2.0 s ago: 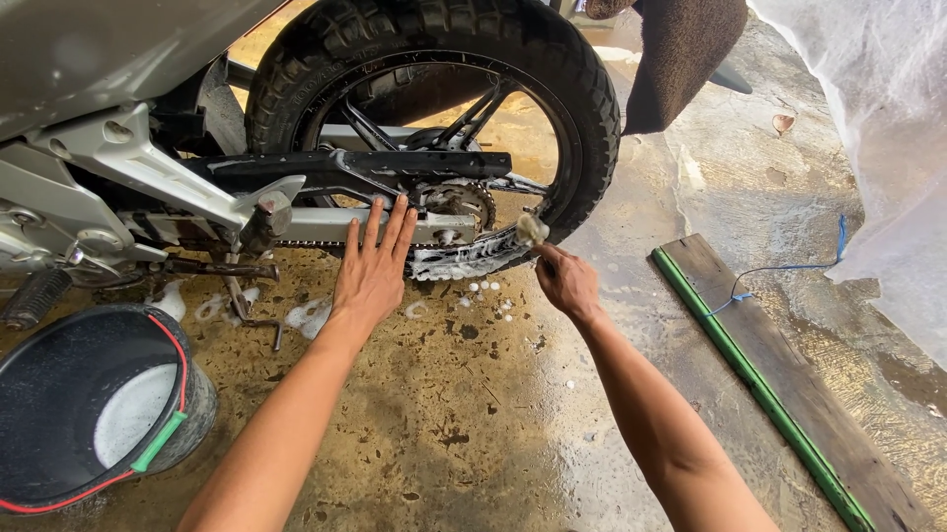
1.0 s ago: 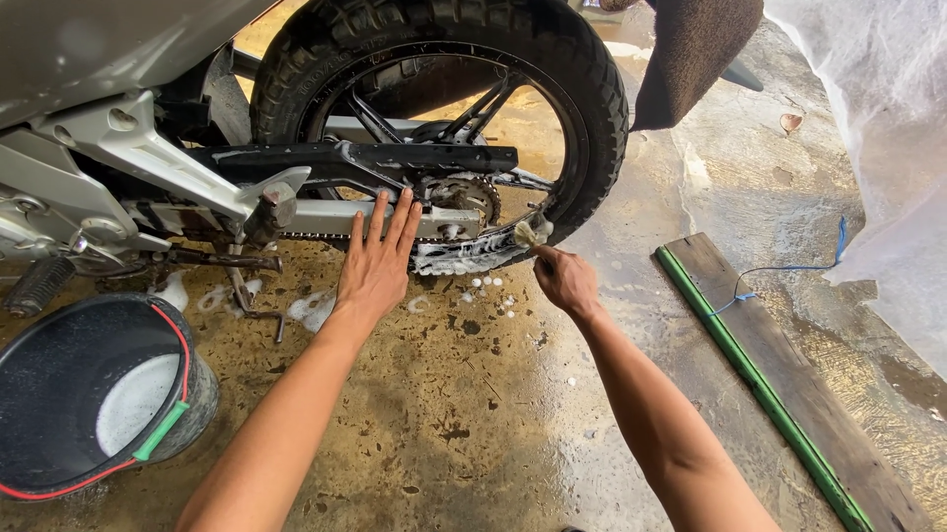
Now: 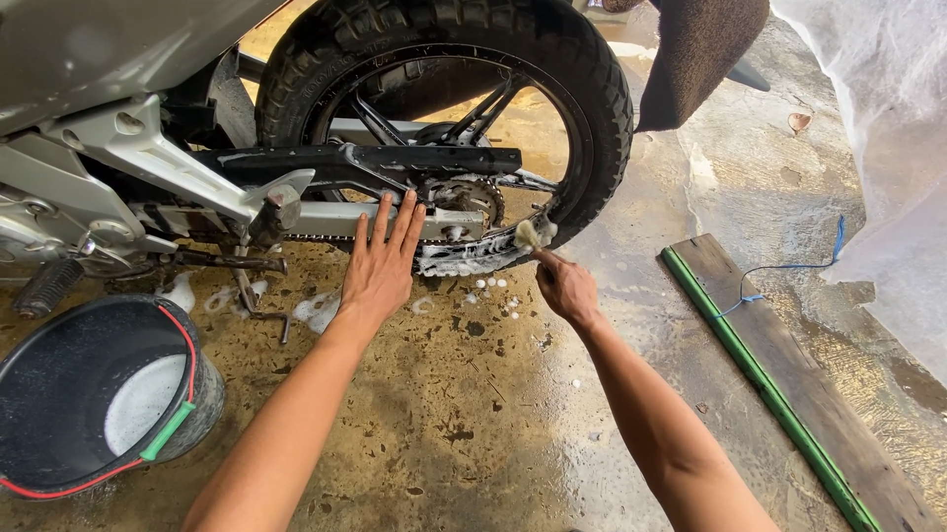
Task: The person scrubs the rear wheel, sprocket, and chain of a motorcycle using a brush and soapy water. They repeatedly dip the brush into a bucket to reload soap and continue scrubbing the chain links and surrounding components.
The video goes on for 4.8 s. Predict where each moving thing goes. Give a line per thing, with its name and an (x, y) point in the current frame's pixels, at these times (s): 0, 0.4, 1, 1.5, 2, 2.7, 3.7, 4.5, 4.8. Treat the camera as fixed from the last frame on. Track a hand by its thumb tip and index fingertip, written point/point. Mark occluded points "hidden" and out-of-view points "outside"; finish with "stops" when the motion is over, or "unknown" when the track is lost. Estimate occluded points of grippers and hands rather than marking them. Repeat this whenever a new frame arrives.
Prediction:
small scrubbing brush: (531, 241) (527, 242) (523, 239) (513, 249) (502, 251) (492, 250) stops
right hand: (542, 271)/(532, 259) (534, 266)/(526, 257) (529, 264)/(519, 251) (517, 272)/(510, 262) (509, 275)/(502, 268) (501, 274)/(489, 267) (492, 269)/(481, 264) (500, 268)/(488, 263) (494, 276)/(486, 271)

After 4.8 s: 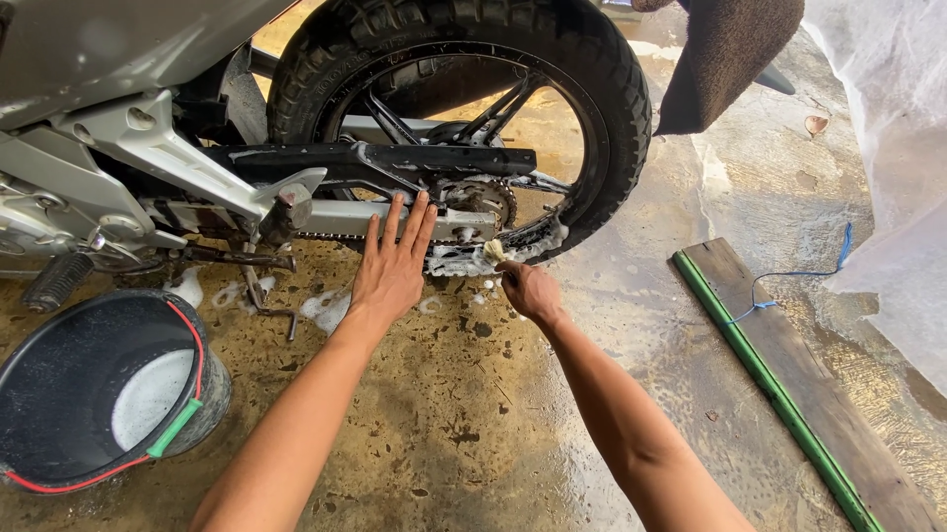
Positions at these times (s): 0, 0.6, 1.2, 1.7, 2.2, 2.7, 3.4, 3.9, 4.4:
small scrubbing brush: (499, 257) (506, 259) (514, 248) (521, 247) (524, 245) (535, 243) (540, 243) (548, 238) (558, 234)
right hand: (504, 278)/(496, 273) (508, 274)/(504, 272) (516, 268)/(509, 261) (523, 267)/(515, 260) (527, 265)/(518, 258) (538, 264)/(529, 255) (546, 266)/(537, 260) (553, 261)/(543, 256) (562, 262)/(551, 250)

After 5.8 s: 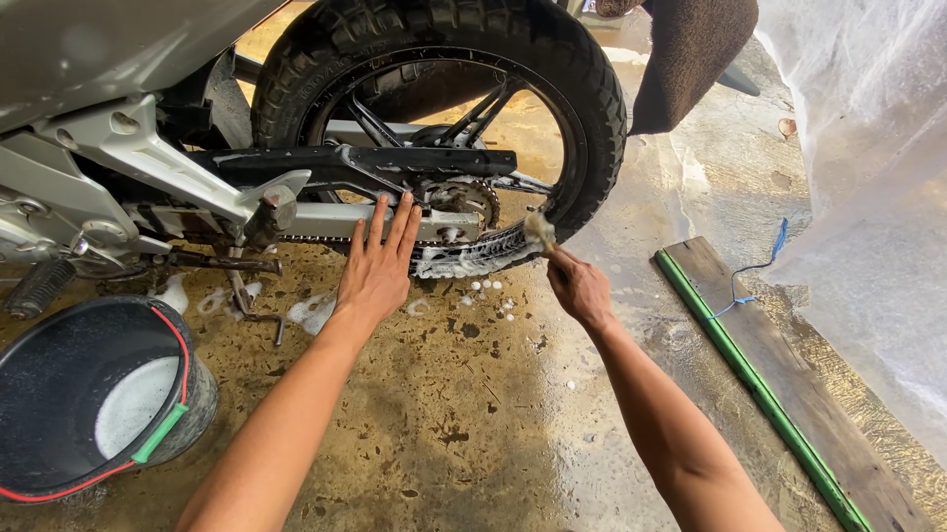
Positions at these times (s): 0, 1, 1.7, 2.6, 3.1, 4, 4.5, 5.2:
small scrubbing brush: (542, 236) (521, 245) (510, 247) (499, 249) (499, 250) (555, 215) (547, 219) (503, 247)
left hand: (387, 269)/(417, 208) (390, 269)/(418, 209) (388, 270)/(416, 210) (391, 269)/(419, 209) (391, 268)/(419, 208) (423, 268)/(459, 215) (423, 266)/(459, 219) (415, 264)/(449, 218)
right hand: (551, 265)/(542, 256) (532, 270)/(521, 262) (515, 272)/(503, 265) (500, 269)/(490, 260) (502, 268)/(498, 261) (564, 241)/(552, 232) (554, 247)/(546, 239) (506, 271)/(498, 263)

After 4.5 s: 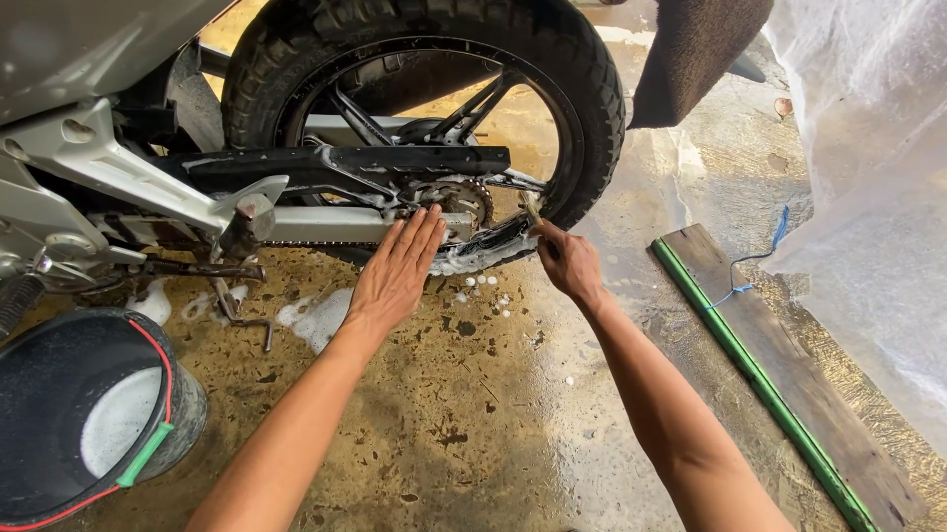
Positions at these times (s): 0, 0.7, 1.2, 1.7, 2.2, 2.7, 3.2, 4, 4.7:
small scrubbing brush: (533, 216) (489, 244) (475, 249) (469, 250) (438, 260) (315, 304) (150, 357) (192, 415) (143, 416)
black bucket with red and green handle: (92, 418) (92, 418) (92, 418) (92, 418) (92, 418) (92, 418) (92, 418) (128, 413) (139, 394)
left hand: (406, 271)/(441, 222) (397, 269)/(430, 222) (391, 271)/(424, 220) (375, 276)/(405, 220) (351, 277)/(372, 232) (213, 339)/(219, 275) (80, 413)/(30, 358) (136, 498)/(103, 448) (134, 462)/(123, 432)
right hand: (541, 244)/(532, 236) (493, 269)/(485, 261) (473, 266)/(463, 259) (461, 264)/(453, 254) (441, 280)/(439, 277) (327, 319)/(319, 315) (184, 360)/(167, 353) (195, 419)/(198, 417) (164, 418)/(157, 416)

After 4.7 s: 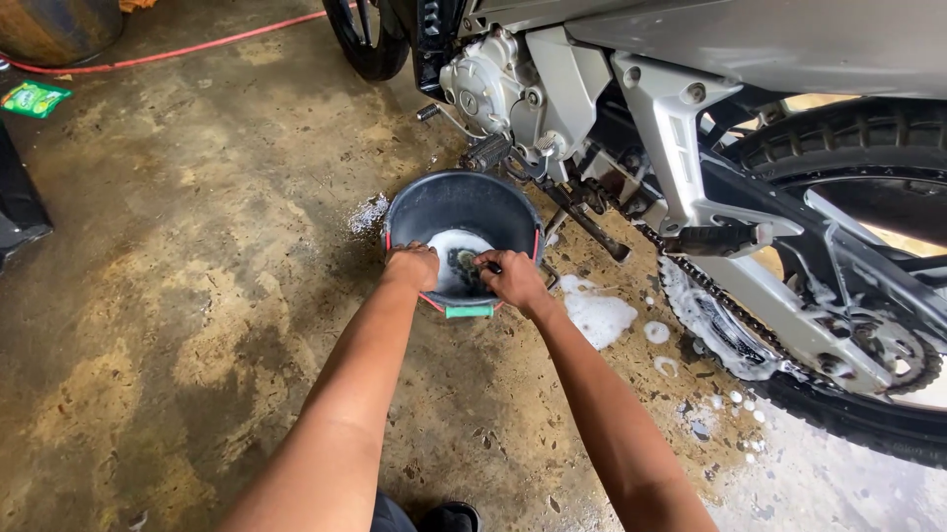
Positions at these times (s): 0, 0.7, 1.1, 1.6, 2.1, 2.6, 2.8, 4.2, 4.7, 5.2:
small scrubbing brush: (475, 262) (524, 224) (593, 238) (703, 347) (797, 434) (817, 431) (822, 430) (803, 402) (790, 399) (775, 393)
left hand: (424, 276)/(427, 251) (454, 252)/(472, 208) (506, 259)/(543, 220) (591, 321)/(652, 304) (680, 374)/(755, 371) (733, 387)/(799, 386) (732, 372)/(816, 371) (713, 364)/(796, 353) stops
right hand: (485, 275)/(478, 268) (531, 240)/(522, 232) (601, 255)/(592, 243) (703, 365)/(695, 350) (796, 444)/(787, 430) (816, 438)/(811, 424) (823, 436)/(815, 422) (787, 422)/(785, 409) (778, 422)/(771, 408) (768, 418)/(758, 403)

